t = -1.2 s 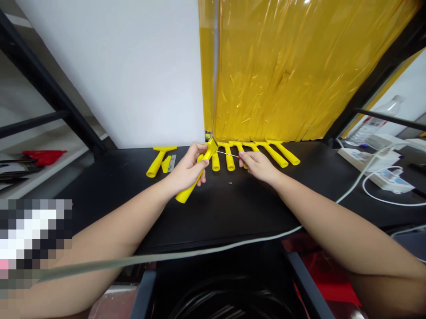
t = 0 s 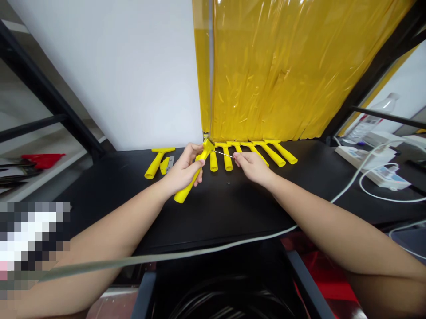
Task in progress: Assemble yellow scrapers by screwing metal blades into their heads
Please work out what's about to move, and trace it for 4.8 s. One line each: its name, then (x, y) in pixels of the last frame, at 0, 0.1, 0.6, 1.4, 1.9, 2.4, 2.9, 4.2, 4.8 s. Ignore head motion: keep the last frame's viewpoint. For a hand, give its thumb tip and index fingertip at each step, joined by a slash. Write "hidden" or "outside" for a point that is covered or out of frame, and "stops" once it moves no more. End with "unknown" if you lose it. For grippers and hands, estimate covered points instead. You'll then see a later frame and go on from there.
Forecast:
yellow scraper: (195, 172) (196, 170) (192, 170) (188, 168) (200, 186) (203, 189) (206, 189) (197, 179) (196, 177)
small screwdriver: (233, 157) (234, 156) (231, 158) (229, 179) (240, 162) (239, 161) (239, 161) (232, 160) (232, 159)
small screw: (228, 183) (228, 183) (228, 183) (227, 170) (227, 162) (225, 167) (225, 167) hidden hidden
left hand: (207, 161)/(202, 154) (208, 162)/(203, 155) (205, 165)/(204, 155) (198, 157)/(199, 148) (217, 174)/(217, 165) (221, 177)/(220, 168) (223, 178)/(222, 167) (210, 165)/(208, 154) (208, 164)/(208, 152)
right hand: (232, 153)/(241, 166) (233, 150)/(242, 165) (231, 158)/(241, 169) (229, 180)/(230, 183) (227, 167)/(226, 164) (225, 169)/(227, 167) (224, 169)/(231, 166) (229, 165)/(230, 161) (230, 164)/(235, 160)

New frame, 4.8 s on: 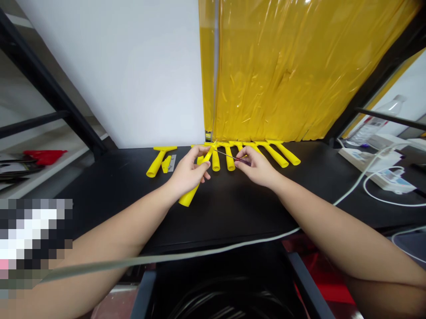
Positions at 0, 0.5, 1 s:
right hand: (233, 163)/(238, 160) (235, 156)/(239, 163) (239, 151)/(242, 165)

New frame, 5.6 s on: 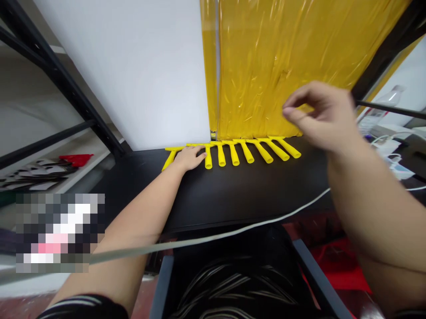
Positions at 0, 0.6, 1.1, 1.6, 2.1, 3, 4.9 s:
small screwdriver: hidden (290, 142) (288, 143) (287, 145) (280, 139) (245, 177) (245, 179)
left hand: (206, 154)/(205, 148) (212, 166)/(209, 151) (212, 166)/(208, 150) (211, 165)/(210, 152) (217, 165)/(219, 153) (218, 166)/(223, 156) (171, 153)/(164, 144)

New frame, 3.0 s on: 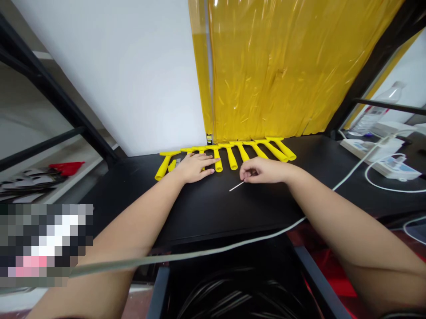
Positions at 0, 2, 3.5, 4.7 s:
yellow scraper: (163, 166) (161, 160) (250, 148) (244, 152)
yellow clamp plate: (172, 166) (172, 166) hidden (212, 186)
left hand: (214, 171)/(219, 160) (166, 158)/(159, 149) (182, 164)/(182, 158) (215, 190)/(223, 184)
right hand: (247, 181)/(243, 182) (260, 140)/(254, 138) (245, 133)/(244, 143) (238, 142)/(244, 149)

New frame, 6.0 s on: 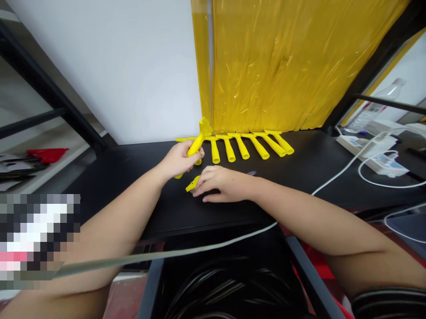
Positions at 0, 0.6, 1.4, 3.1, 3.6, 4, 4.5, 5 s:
yellow scraper: (198, 142) (202, 156) (203, 156) (204, 160) (203, 160) (204, 157) (200, 163) (195, 165)
yellow clamp plate: (193, 184) (193, 184) (193, 184) (193, 184) (193, 184) (196, 177) (206, 181) (230, 170)
metal scraper blade: (181, 170) (195, 191) (198, 187) (217, 176) stops
left hand: (204, 155)/(201, 152) (195, 178)/(196, 173) (194, 176)/(195, 172) (193, 178)/(194, 175) (193, 178)/(194, 175) (194, 175)/(194, 172) (214, 181)/(206, 172) (212, 167)/(203, 165)
right hand: (204, 200)/(196, 199) (202, 194)/(196, 197) (208, 189)/(198, 194) unknown

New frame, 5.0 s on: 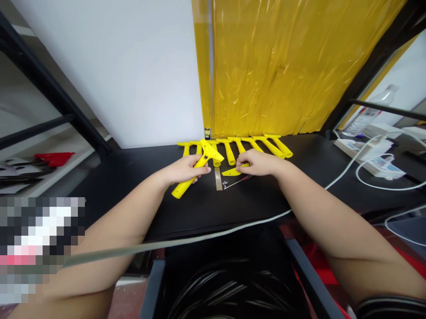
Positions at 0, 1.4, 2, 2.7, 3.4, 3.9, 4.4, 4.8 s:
yellow scraper: (197, 168) (195, 167) (195, 167) (200, 167) (203, 168) stops
metal scraper blade: (218, 178) (209, 223) (219, 233) (227, 154) (228, 159) (225, 162) stops
left hand: (213, 170)/(205, 169) (207, 173)/(201, 169) (208, 174)/(200, 172) (209, 172)/(208, 159) (211, 173)/(211, 159) (211, 172)/(220, 157) (212, 171)/(224, 159) (211, 170)/(224, 160)
right hand: (238, 169)/(239, 172) (216, 235)/(214, 226) (225, 237)/(213, 235) (222, 153)/(227, 151) (224, 158)/(229, 155) (219, 161)/(225, 160) (218, 166)/(223, 164) (221, 166)/(224, 164)

